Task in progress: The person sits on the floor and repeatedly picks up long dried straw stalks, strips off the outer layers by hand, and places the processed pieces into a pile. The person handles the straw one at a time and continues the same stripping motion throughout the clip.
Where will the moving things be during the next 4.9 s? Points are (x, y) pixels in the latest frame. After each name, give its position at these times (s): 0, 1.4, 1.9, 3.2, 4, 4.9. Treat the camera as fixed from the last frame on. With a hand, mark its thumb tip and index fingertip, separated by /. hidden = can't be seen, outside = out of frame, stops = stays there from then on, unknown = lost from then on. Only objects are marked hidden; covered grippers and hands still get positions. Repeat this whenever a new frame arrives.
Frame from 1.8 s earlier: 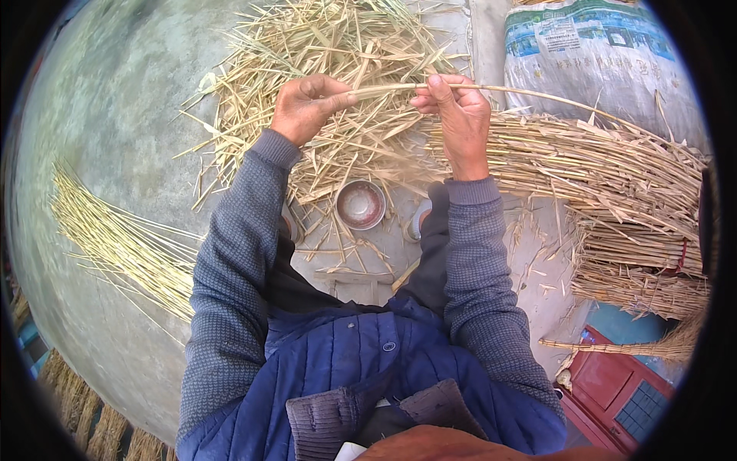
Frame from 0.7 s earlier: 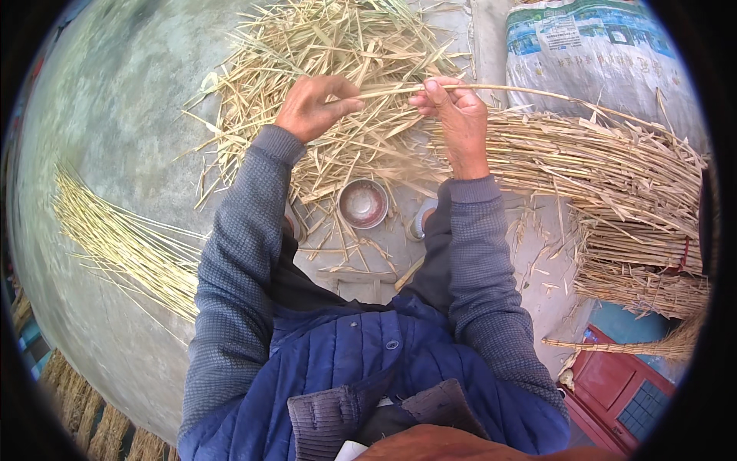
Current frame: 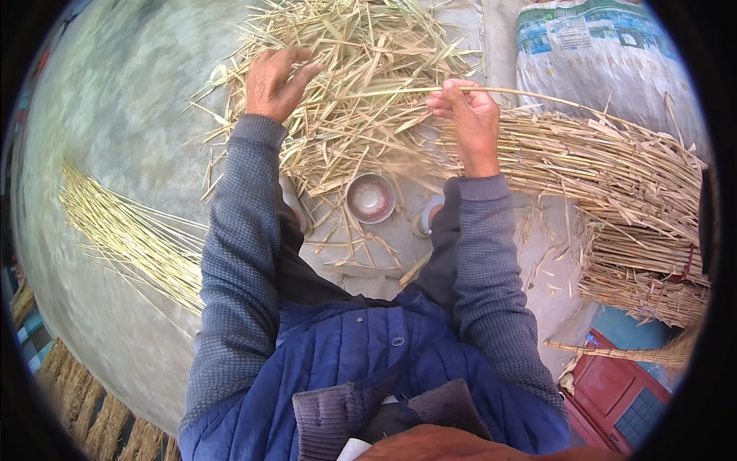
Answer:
long dried straw stalk: (489, 90) (463, 85) (463, 85) (444, 82) (425, 79) (421, 84)
left hand: (322, 69)/(311, 58) (388, 92)/(384, 79) (403, 88)/(397, 84) (390, 86)/(383, 76) (390, 90)/(382, 84) (353, 81)/(345, 75)
right hand: (448, 82)/(444, 83) (419, 80)/(414, 82) (441, 83)/(434, 73) (463, 82)/(457, 74) (449, 80)/(441, 82) (458, 83)/(454, 83)

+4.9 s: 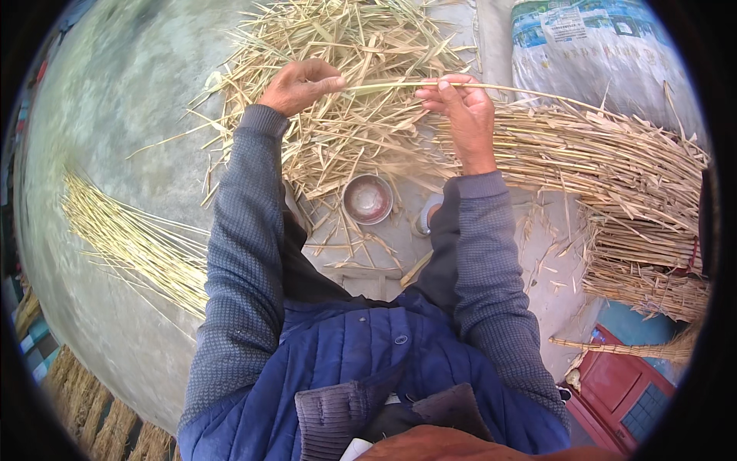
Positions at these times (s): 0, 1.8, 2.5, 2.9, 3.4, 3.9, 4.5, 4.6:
long dried straw stalk: (409, 83) (371, 79) (351, 68) (337, 83) (345, 86) (332, 84) (326, 87) (326, 87)
left hand: (340, 83)/(333, 78) (333, 43)/(330, 41) (316, 74)/(309, 72) (382, 90)/(372, 84) (342, 63)/(327, 55) (370, 86)/(360, 84) (366, 92)/(360, 91) (364, 93)/(358, 90)
right hand: (445, 80)/(442, 80) (434, 78)/(427, 77) (463, 71)/(459, 70) (418, 76)/(407, 72) (418, 79)/(414, 76) (413, 75)/(410, 74) (410, 79)/(410, 91) (412, 78)/(412, 89)

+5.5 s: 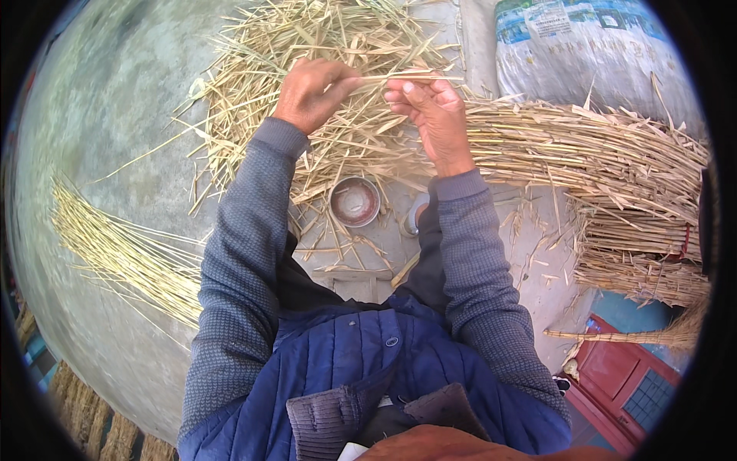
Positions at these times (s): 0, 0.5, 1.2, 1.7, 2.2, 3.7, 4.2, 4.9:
long dried straw stalk: (288, 92) (279, 96) (284, 74) (278, 83) (286, 90) (111, 210) (144, 321) hidden
left hand: (357, 85)/(348, 80) (353, 86)/(343, 72) (231, 36)/(233, 37) (339, 82)/(337, 79) (339, 85)/(333, 83) (145, 200)/(146, 197) (151, 310)/(153, 304) (316, 203)/(319, 184)
right hand: (413, 80)/(405, 78) (405, 77)/(400, 80) (431, 75)/(427, 78) (435, 68)/(432, 62) (436, 67)/(433, 75) (404, 105)/(416, 85) (393, 130)/(402, 110) (370, 178)/(381, 175)

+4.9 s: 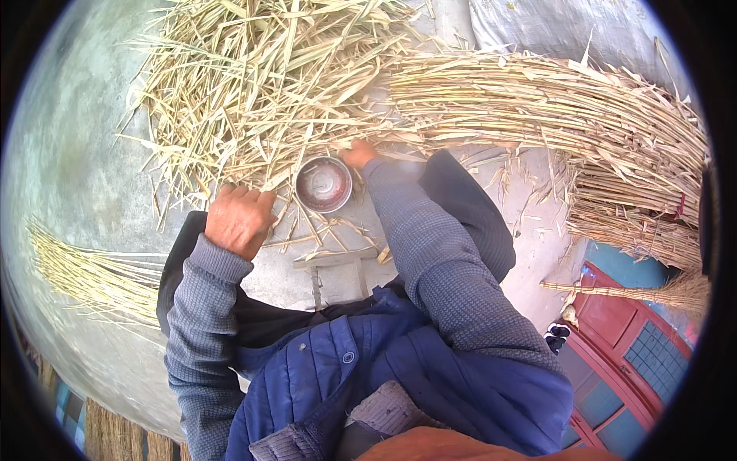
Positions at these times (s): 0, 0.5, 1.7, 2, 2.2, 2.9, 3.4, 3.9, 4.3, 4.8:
long dried straw stalk: hidden hidden (514, 70) (541, 73) (561, 61) (501, 52) (454, 30) (445, 24) (453, 26) (475, 18)
left hand: (272, 216)/(272, 193) (273, 212)/(268, 198) (336, 171)/(335, 171) (313, 155)/(309, 153) (303, 133)/(291, 118) (210, 68)/(212, 65) (188, 77)/(187, 69) (232, 87)/(231, 80) (186, 70)/(174, 73) (209, 105)/(204, 106)
right hand: (338, 153)/(350, 145) (300, 40)/(311, 18) (489, 69)/(490, 66) (525, 69)/(531, 72) (526, 46)/(530, 44) (386, 47)/(387, 42) (388, 27)/(390, 25) (386, 20)/(384, 21) (384, 24)/(384, 28) (392, 24)/(387, 22)

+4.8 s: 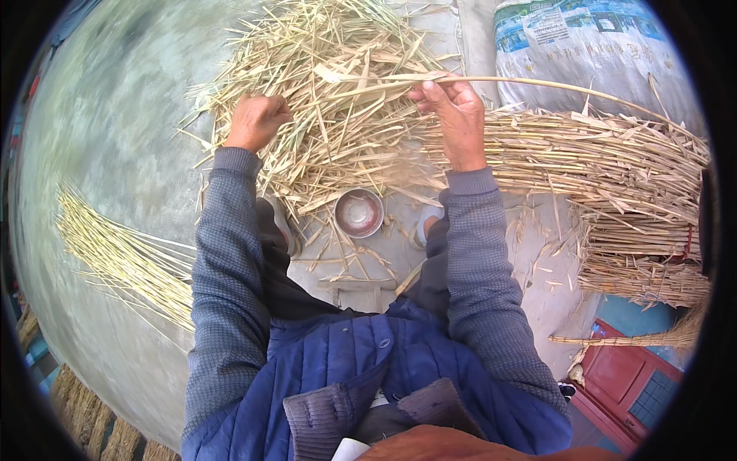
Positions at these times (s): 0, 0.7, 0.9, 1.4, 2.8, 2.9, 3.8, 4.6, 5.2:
long dried straw stalk: (484, 78) (462, 88) (463, 87) (466, 92) (438, 86) (434, 87) (426, 91) (411, 86) (421, 87)
left hand: (287, 118)/(283, 118) (337, 103)/(331, 97) (324, 117)/(318, 110) (279, 80)/(273, 79) (341, 108)/(338, 101) (335, 109)/(331, 104) (320, 86)/(310, 74) (367, 106)/(358, 99) (354, 91)/(345, 81)
right hand: (428, 81)/(425, 79) (408, 91)/(406, 84) (422, 87)/(418, 81) (431, 90)/(427, 86) (424, 83)/(422, 82) (435, 80)/(431, 80) (425, 86)/(423, 84) (406, 85)/(404, 77) (416, 82)/(413, 83)

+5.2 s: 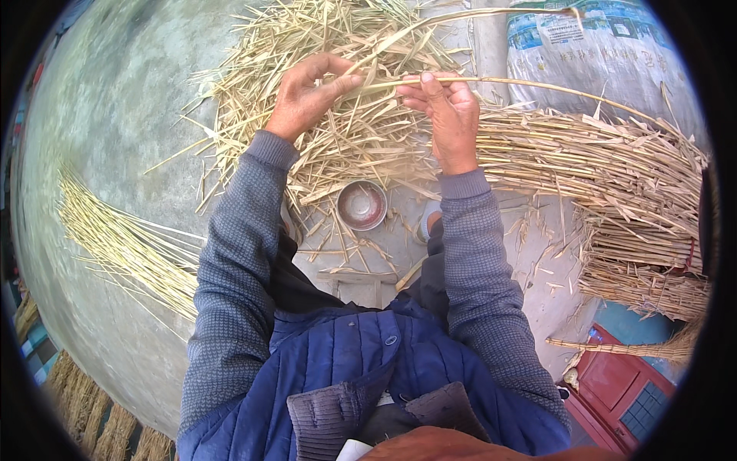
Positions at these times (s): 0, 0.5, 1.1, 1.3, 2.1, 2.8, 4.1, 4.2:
long dried straw stalk: (432, 80) (427, 75) (425, 76) (424, 74) (399, 68) (395, 84) (391, 80) (388, 75)
left hand: (362, 81)/(353, 71) (335, 88)/(332, 87) (332, 90)/(323, 79) (337, 89)/(332, 84) (273, 84)/(267, 83) (312, 42)/(309, 41) (353, 83)/(349, 77) (326, 80)/(318, 76)
right hand: (427, 75)/(424, 75) (450, 69)/(444, 72) (457, 69)/(452, 75) (457, 68)/(453, 76) (483, 69)/(478, 71) (425, 76)/(424, 84) (406, 75)/(399, 79) (428, 72)/(422, 74)

